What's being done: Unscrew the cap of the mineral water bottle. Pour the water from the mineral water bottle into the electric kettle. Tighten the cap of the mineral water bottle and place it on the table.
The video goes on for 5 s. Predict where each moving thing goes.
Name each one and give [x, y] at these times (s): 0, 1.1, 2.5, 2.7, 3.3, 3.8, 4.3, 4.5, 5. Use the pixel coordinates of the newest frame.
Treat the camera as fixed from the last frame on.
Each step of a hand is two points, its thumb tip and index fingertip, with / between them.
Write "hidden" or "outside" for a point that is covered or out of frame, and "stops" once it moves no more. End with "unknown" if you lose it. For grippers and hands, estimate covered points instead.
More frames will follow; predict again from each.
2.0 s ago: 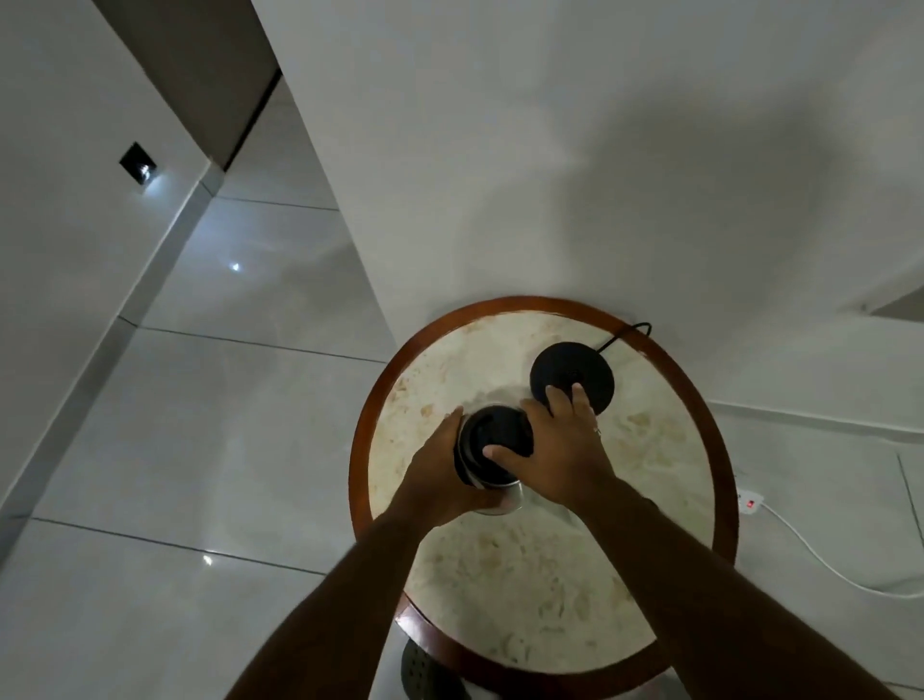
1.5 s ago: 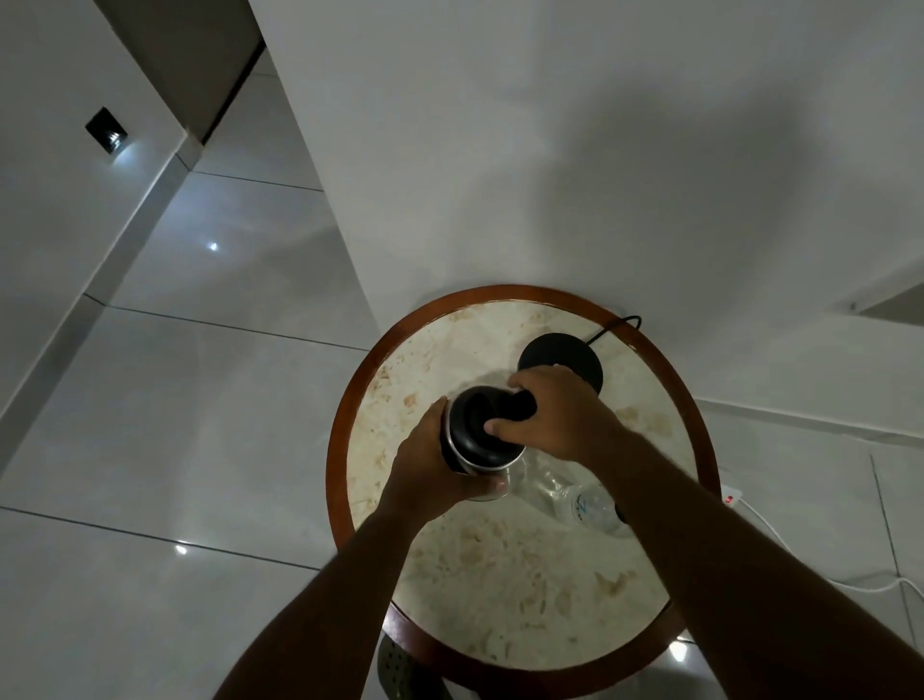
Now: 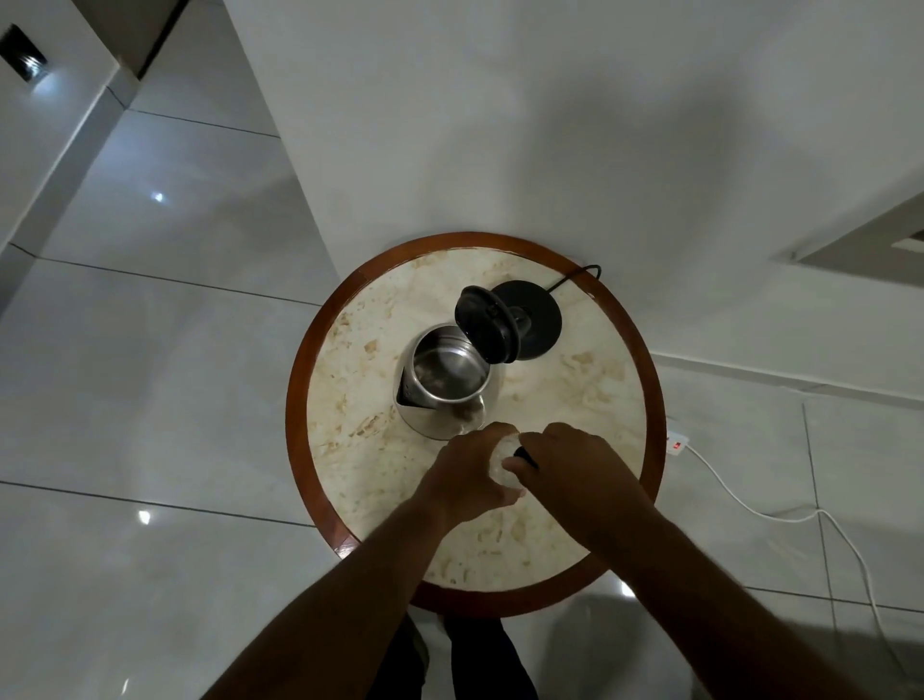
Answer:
clear plastic water bottle: [502, 460] [505, 467] [486, 485] [500, 493] [500, 492] [466, 477] [506, 448] [517, 449] [533, 445]
dark bottle cap: [525, 456] [563, 425] hidden hidden hidden [535, 463] [546, 464] [540, 465] [590, 445]
left hand: [521, 493]/[517, 439] [521, 501]/[512, 436] [451, 407]/[439, 340] [450, 409]/[430, 339] [448, 409]/[425, 340] [480, 469]/[456, 447] [527, 481]/[520, 430] [540, 481]/[530, 422] [561, 473]/[555, 412]
right hand: [506, 457]/[520, 451] [554, 440]/[548, 406] [474, 473]/[476, 480] [480, 471]/[478, 493] [476, 462]/[473, 487] [456, 514]/[464, 469] [534, 477]/[553, 442] [534, 469]/[538, 463] [574, 460]/[569, 431]

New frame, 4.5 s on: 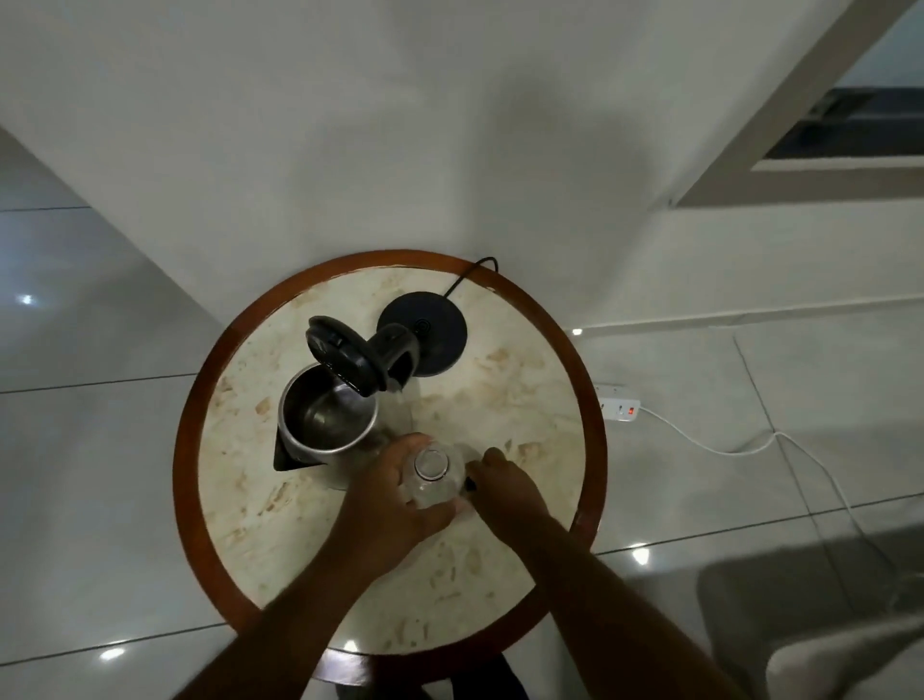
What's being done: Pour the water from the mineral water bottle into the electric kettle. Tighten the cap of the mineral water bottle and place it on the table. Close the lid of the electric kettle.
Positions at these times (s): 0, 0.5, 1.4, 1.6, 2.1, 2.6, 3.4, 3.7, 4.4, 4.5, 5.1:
steel electric kettle with black lid: [339, 416] [339, 416] [339, 416] [339, 416] [339, 416] [339, 416] [337, 422] [338, 421] [346, 418] [356, 414] [393, 319]
clear plastic water bottle: [433, 479] [452, 469] [465, 476] [466, 475] [485, 467] [488, 453] stops
dark bottle cap: [471, 485] [486, 460] [468, 473] [470, 464] [501, 456] hidden hidden [513, 442] stops
left hand: [460, 510]/[436, 447] [482, 494]/[461, 427] [493, 504]/[474, 439] [491, 500]/[477, 443] [505, 491]/[505, 448] [461, 499]/[421, 457] [345, 462]/[301, 394] [349, 459]/[302, 384] [363, 448]/[308, 370] [380, 441]/[312, 371] [417, 331]/[403, 257]
right hand: [470, 490]/[474, 481] [482, 479]/[470, 448] [467, 495]/[441, 448] [451, 466]/[474, 451] [508, 528]/[497, 473] [460, 416]/[475, 372] [329, 415]/[352, 359] [329, 405]/[353, 333] [394, 413]/[366, 337] [399, 379]/[373, 344] [472, 279]/[462, 269]

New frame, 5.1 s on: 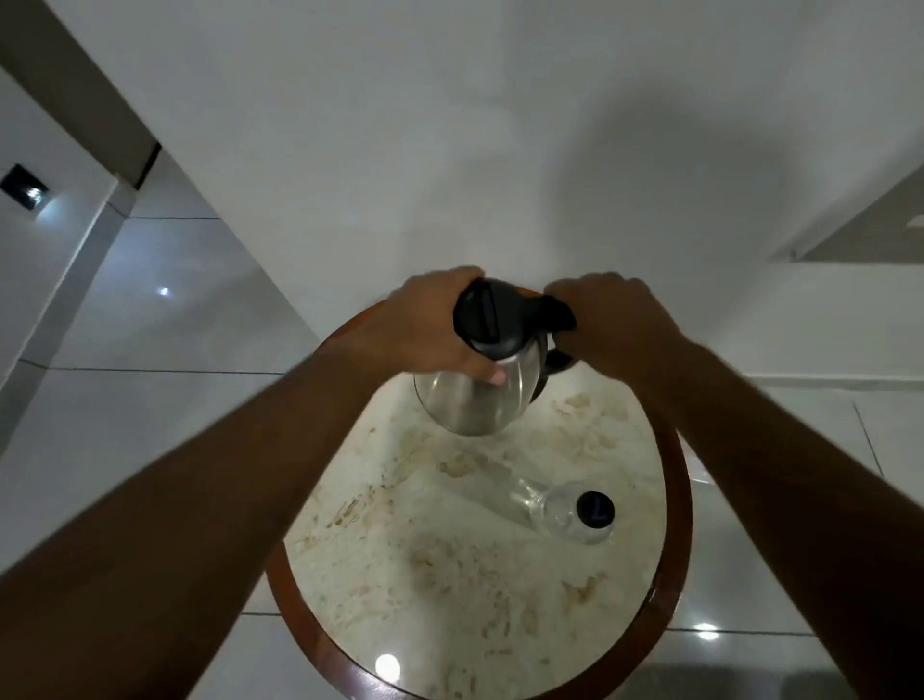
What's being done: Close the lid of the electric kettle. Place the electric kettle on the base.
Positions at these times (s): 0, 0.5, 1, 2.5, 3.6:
steel electric kettle with black lid: [481, 361] [519, 339] [523, 345] [497, 359] [497, 359]
left hand: [508, 381]/[499, 302] [535, 348]/[522, 267] [530, 359]/[519, 271] [473, 378]/[438, 313] [469, 373]/[436, 309]
right hand: [566, 328]/[556, 317] [588, 300]/[589, 304] [588, 330]/[603, 313] [552, 375]/[580, 293] [538, 358]/[580, 295]

